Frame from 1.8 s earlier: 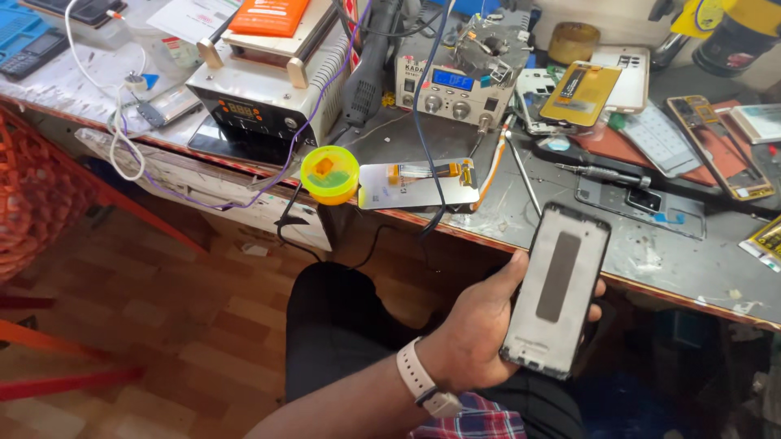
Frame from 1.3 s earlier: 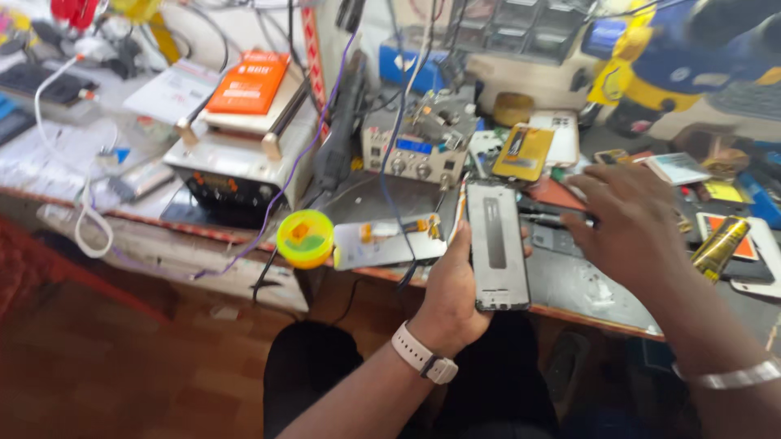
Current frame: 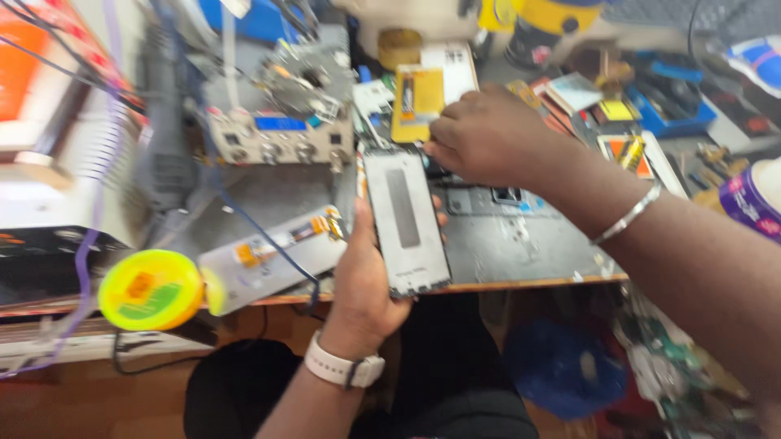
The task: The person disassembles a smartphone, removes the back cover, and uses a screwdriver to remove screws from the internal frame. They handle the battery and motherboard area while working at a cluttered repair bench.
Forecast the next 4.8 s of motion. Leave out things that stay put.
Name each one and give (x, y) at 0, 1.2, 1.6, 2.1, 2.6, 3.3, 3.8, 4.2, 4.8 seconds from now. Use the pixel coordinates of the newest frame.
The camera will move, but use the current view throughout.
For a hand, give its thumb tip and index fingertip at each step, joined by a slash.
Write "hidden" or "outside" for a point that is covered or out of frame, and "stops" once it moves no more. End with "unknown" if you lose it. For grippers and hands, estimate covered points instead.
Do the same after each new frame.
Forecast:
opened smartphone chassis: (405, 222) (401, 209) (396, 201) (389, 202) (408, 193) (408, 188) (405, 193) (402, 189) (398, 184)
replacement screen with yellow back and black-orange front film: (417, 105) hidden hidden (613, 387) (638, 284) (486, 217) (474, 210) (469, 214) (466, 216)
left hand: (355, 200)/(414, 186) (353, 186)/(408, 169) (350, 181)/(401, 161) (343, 182)/(400, 162) (373, 174)/(412, 155) (386, 189)/(390, 155) (387, 196)/(391, 156) stops
right hand: (437, 152)/(451, 141) (625, 289)/(579, 280) (582, 331)/(514, 328) (642, 330)/(558, 312) (665, 257)/(598, 220) (484, 239)/(508, 157) (465, 244)/(500, 159) (461, 247)/(502, 157) (468, 248)/(504, 153)

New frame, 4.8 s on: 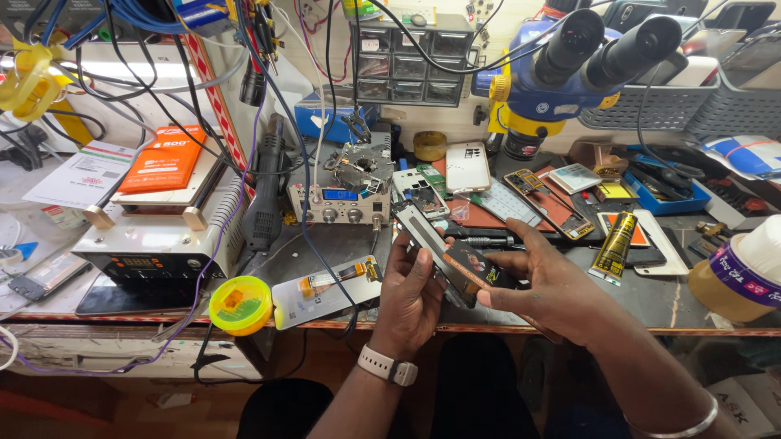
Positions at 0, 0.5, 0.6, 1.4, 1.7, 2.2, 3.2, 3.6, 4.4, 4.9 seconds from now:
opened smartphone chassis: (427, 244) (425, 245) (426, 246) (446, 258) (456, 264) (455, 264) (453, 264) (454, 263) (450, 261) (454, 268)
replacement screen with yellow back and black-orange front film: (482, 271) (480, 275) (478, 274) (484, 249) (495, 251) (480, 253) (474, 262) (476, 260) (471, 264) (467, 270)
left hand: (423, 252)/(421, 226) (424, 254)/(420, 227) (424, 255)/(420, 227) (436, 259)/(427, 229) (451, 272)/(440, 231) (458, 283)/(447, 236) (470, 296)/(451, 231) (470, 296)/(449, 229) (465, 288)/(451, 230) (458, 282)/(454, 237)
right hand: (483, 294)/(513, 224) (482, 299)/(513, 229) (481, 299)/(511, 228) (485, 254)/(501, 200) (497, 252)/(501, 195) (487, 272)/(493, 195) (486, 287)/(490, 196) (490, 287)/(491, 195) (480, 290)/(483, 200) (472, 294)/(478, 205)

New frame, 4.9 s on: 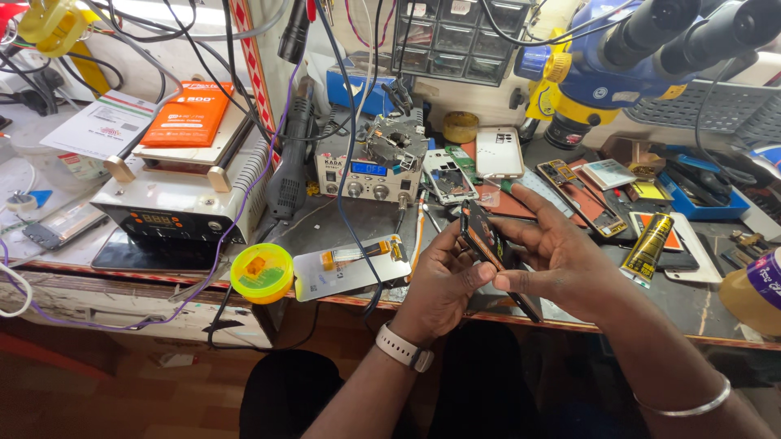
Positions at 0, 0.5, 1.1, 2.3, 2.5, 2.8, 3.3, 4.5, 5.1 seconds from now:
opened smartphone chassis: (483, 254) (488, 259) (476, 249) (502, 241) (501, 266) hidden hidden (527, 284) (469, 277)
replacement screen with yellow back and black-orange front film: (497, 257) (498, 258) (484, 249) (506, 237) (507, 261) (509, 272) (510, 280) (535, 281) hidden
left hand: (489, 268)/(486, 222) (490, 262)/(485, 227) (467, 232)/(473, 218) (457, 208)/(498, 216) (465, 230)/(504, 222) (486, 249)/(492, 249) (493, 261)/(499, 254) (527, 278)/(512, 251) (432, 224)/(498, 245)
right hand: (501, 282)/(512, 191) (498, 278)/(503, 195) (516, 258)/(525, 179) (587, 275)/(584, 230) (579, 290)/(540, 288) (544, 313)/(519, 303) (542, 301)/(520, 311) (548, 305)/(551, 291) (497, 365)/(522, 311)

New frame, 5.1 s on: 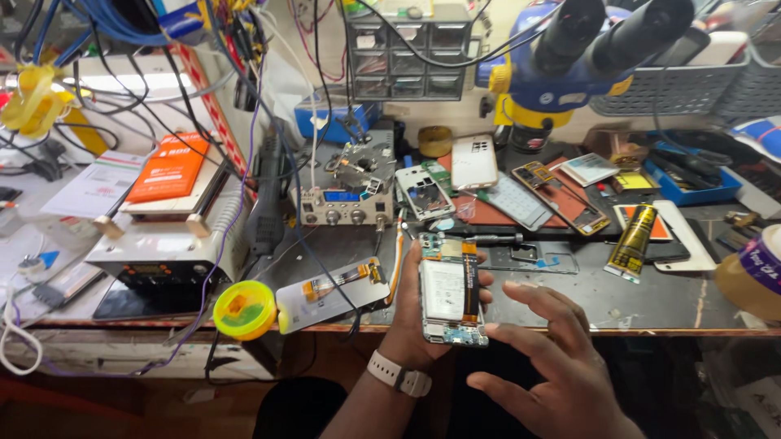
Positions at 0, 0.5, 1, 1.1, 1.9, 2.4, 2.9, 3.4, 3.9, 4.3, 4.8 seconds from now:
opened smartphone chassis: (451, 290) (460, 292) (459, 294) (459, 293) (457, 292) (459, 286) (459, 287) (473, 298) (481, 310) (496, 322) (496, 325)
left hand: (410, 241)/(477, 255) (421, 244)/(482, 255) (421, 243)/(485, 258) (421, 243)/(485, 258) (419, 245)/(479, 259) (419, 244)/(480, 257) (419, 244)/(480, 254) (449, 255)/(500, 270) (501, 318)/(501, 293) (510, 352)/(517, 312) (510, 356)/(515, 318)
right hand: (474, 379)/(491, 323) (457, 362)/(462, 327) (458, 362)/(463, 330) (458, 362)/(463, 331) (462, 349)/(464, 326) (462, 351)/(473, 316) (473, 356)/(476, 319) (491, 308)/(506, 270) (519, 310)/(511, 285) (523, 331)/(519, 315) (518, 337)/(516, 321)

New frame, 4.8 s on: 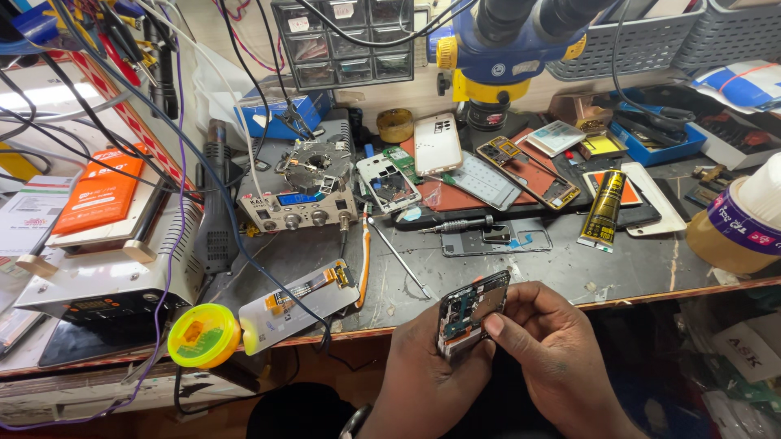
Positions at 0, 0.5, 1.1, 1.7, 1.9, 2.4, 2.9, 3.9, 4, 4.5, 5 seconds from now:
opened smartphone chassis: (471, 315) (473, 320) (474, 323) (471, 324) (468, 324) (461, 326) (445, 338) (448, 334) (450, 334) (437, 334) (442, 328)
left hand: (486, 346)/(488, 306) (494, 345)/(492, 306) (494, 344)/(490, 305) (494, 346)/(486, 309) (490, 346)/(483, 309) (480, 348)/(470, 314) (470, 357)/(463, 315) (470, 352)/(461, 310) (470, 353)/(461, 311) (464, 351)/(457, 317) (462, 344)/(456, 308)
right hand: (495, 323)/(492, 306) (496, 326)/(491, 312) (498, 328)/(491, 313) (493, 331)/(488, 316) (491, 328)/(484, 314) (480, 331)/(475, 316) (478, 342)/(469, 326) (467, 340)/(466, 320) (467, 341)/(467, 321) (467, 338)/(462, 322) (462, 339)/(460, 313)

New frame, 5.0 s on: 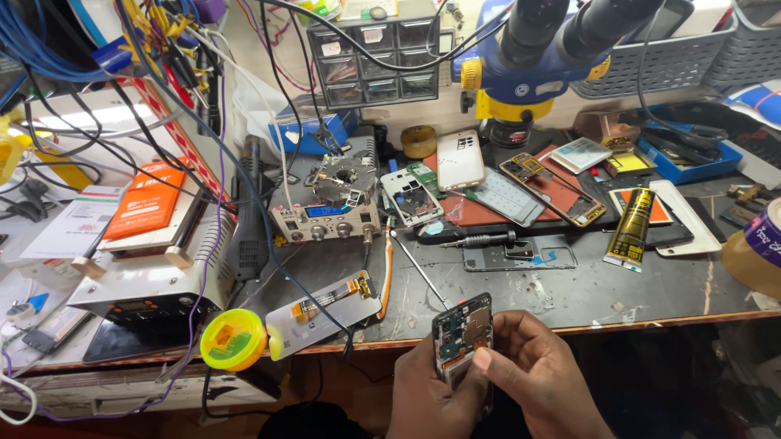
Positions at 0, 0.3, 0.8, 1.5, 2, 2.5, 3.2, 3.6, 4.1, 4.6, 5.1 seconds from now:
opened smartphone chassis: (464, 343) (469, 341) (469, 336) (457, 338) (469, 314) (474, 335) (477, 363) stops
left hand: (484, 360)/(479, 323) (485, 369)/(479, 326) (485, 359)/(478, 319) (471, 353)/(463, 320) (485, 300)/(484, 283) (495, 329)/(489, 306) (508, 384)/(494, 335) (511, 382)/(492, 327) (513, 379)/(497, 331) (505, 381)/(491, 328) (505, 380)/(489, 332)
right hand: (484, 355)/(482, 329) (477, 353)/(481, 330) (479, 348)/(479, 329) (468, 355)/(475, 319) (664, 339)/(676, 312) (644, 373)/(635, 350) (512, 380)/(508, 373) (512, 381)/(505, 372) (514, 388)/(509, 380) (510, 377)/(504, 364) (507, 373)/(500, 361)

